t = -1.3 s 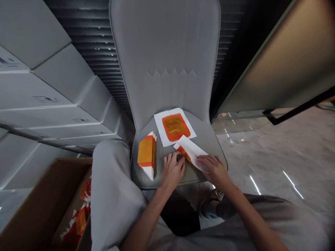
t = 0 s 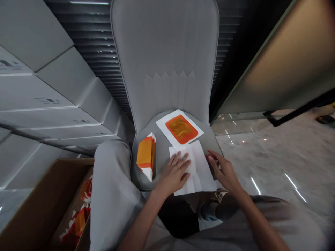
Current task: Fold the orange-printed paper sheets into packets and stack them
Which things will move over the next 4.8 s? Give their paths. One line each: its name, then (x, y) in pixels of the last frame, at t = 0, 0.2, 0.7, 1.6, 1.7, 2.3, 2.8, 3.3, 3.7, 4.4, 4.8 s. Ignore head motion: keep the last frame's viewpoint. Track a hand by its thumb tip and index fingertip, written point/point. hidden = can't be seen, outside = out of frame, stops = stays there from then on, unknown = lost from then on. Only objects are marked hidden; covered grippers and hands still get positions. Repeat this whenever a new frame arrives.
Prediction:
white paper sheet with orange print: (191, 168) (191, 170) (190, 175) (189, 174) (190, 174) (190, 175) (195, 166) (194, 165) (195, 165) (194, 177) (194, 173)
left hand: (189, 173)/(193, 161) (189, 175)/(194, 164) (191, 175)/(192, 160) (195, 164)/(195, 150) (192, 164)/(194, 150) (191, 165)/(190, 151) (191, 167)/(187, 153) (193, 170)/(185, 152) (190, 173)/(180, 155) (189, 168)/(182, 152) (187, 165)/(186, 150)
right hand: (209, 159)/(207, 151) (207, 161)/(200, 154) (198, 170)/(193, 156) (197, 164)/(191, 151) (198, 166)/(192, 153) (197, 161)/(198, 153) (193, 154)/(186, 152) (199, 163)/(197, 148) (217, 155)/(215, 143) (206, 172)/(204, 175) (200, 164)/(201, 168)

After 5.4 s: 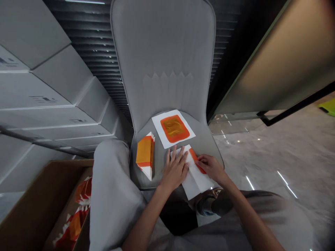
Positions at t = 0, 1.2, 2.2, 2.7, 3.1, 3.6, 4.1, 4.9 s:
left hand: (187, 164)/(190, 151) (188, 162)/(189, 150) (185, 154)/(187, 148) (184, 154)/(185, 145) (185, 157)/(185, 144) (184, 158)/(184, 144) (184, 157)/(183, 143) (184, 157)/(186, 145)
right hand: (195, 160)/(196, 162) (195, 150)/(192, 147) (193, 153)/(190, 147) (195, 159)/(184, 150) (191, 160)/(184, 150) (190, 162)/(183, 151) stops

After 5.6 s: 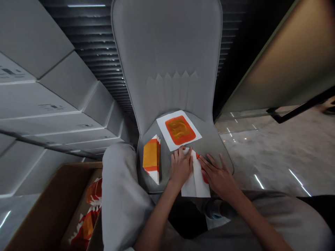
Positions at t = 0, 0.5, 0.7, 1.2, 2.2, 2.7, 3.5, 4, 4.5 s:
white paper sheet with orange print: (195, 174) (195, 174) (196, 173) (204, 160) (203, 156) stops
left hand: (192, 157)/(192, 147) (194, 161)/(197, 155) (196, 166)/(199, 159) (211, 186)/(214, 170) (195, 168)/(203, 164) (194, 169)/(195, 169) (195, 167)/(191, 168) (193, 165)/(189, 165) (191, 166)/(190, 164)
right hand: (206, 170)/(198, 159) (209, 174)/(200, 161) (208, 169)/(197, 159) (218, 167)/(213, 153) (211, 170)/(201, 161) (207, 171)/(199, 167) (202, 168)/(206, 173) stops

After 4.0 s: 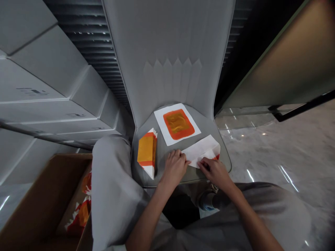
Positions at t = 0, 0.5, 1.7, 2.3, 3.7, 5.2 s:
white paper sheet with orange print: (201, 152) (200, 153) (201, 153) (199, 153) (196, 170) (192, 174)
left hand: (189, 161)/(185, 161) (187, 162)/(186, 160) (191, 181)/(194, 165) (187, 182)/(189, 167) (191, 165)/(193, 156) (186, 156)/(191, 147)
right hand: (199, 163)/(203, 169) (198, 163)/(203, 169) (202, 167)/(210, 171) (219, 153)/(212, 147) (201, 149)/(201, 142) (201, 162)/(191, 154)

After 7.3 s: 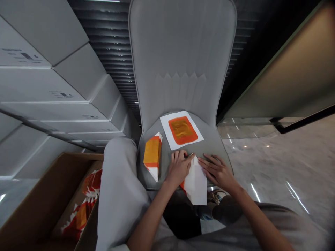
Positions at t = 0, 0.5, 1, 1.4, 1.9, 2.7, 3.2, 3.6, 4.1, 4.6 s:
white paper sheet with orange print: (195, 180) (195, 180) (194, 179) (194, 180) (194, 180) (207, 162) (207, 161) (207, 159) stops
left hand: (189, 161)/(195, 154) (189, 161)/(196, 152) (190, 161)/(196, 152) (190, 161)/(196, 152) (190, 161)/(196, 153) (190, 158)/(194, 153) (193, 165)/(200, 160) stops
right hand: (206, 170)/(198, 162) (206, 167)/(197, 161) (205, 168)/(195, 161) (204, 167)/(195, 161) (210, 174)/(198, 165) (218, 172)/(208, 163) (204, 177)/(200, 171) (203, 168)/(205, 172) (202, 167)/(206, 172) (201, 166)/(204, 171)

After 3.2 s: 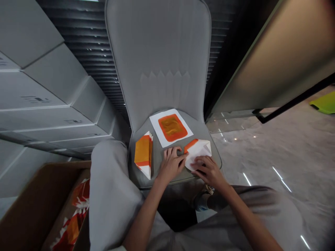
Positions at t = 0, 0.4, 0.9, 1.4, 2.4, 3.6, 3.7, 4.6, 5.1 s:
white paper sheet with orange print: (197, 155) (197, 153) (197, 152) (196, 152) (196, 152) (196, 153) (196, 153) (190, 156) (191, 156)
left hand: (184, 160)/(190, 154) (186, 161)/(190, 155) (185, 161)/(190, 155) (184, 161)/(190, 154) (186, 163)/(189, 155) (181, 161)/(189, 153) (179, 161)/(188, 153) (176, 159)/(182, 154) (187, 171)/(187, 150)
right hand: (195, 170)/(191, 165) (193, 162)/(196, 165) (192, 161)/(197, 165) (192, 160)/(195, 164) (189, 162)/(196, 164) (201, 167)/(204, 164) (204, 166)/(206, 164) (205, 159)/(200, 148) (198, 168)/(198, 148)

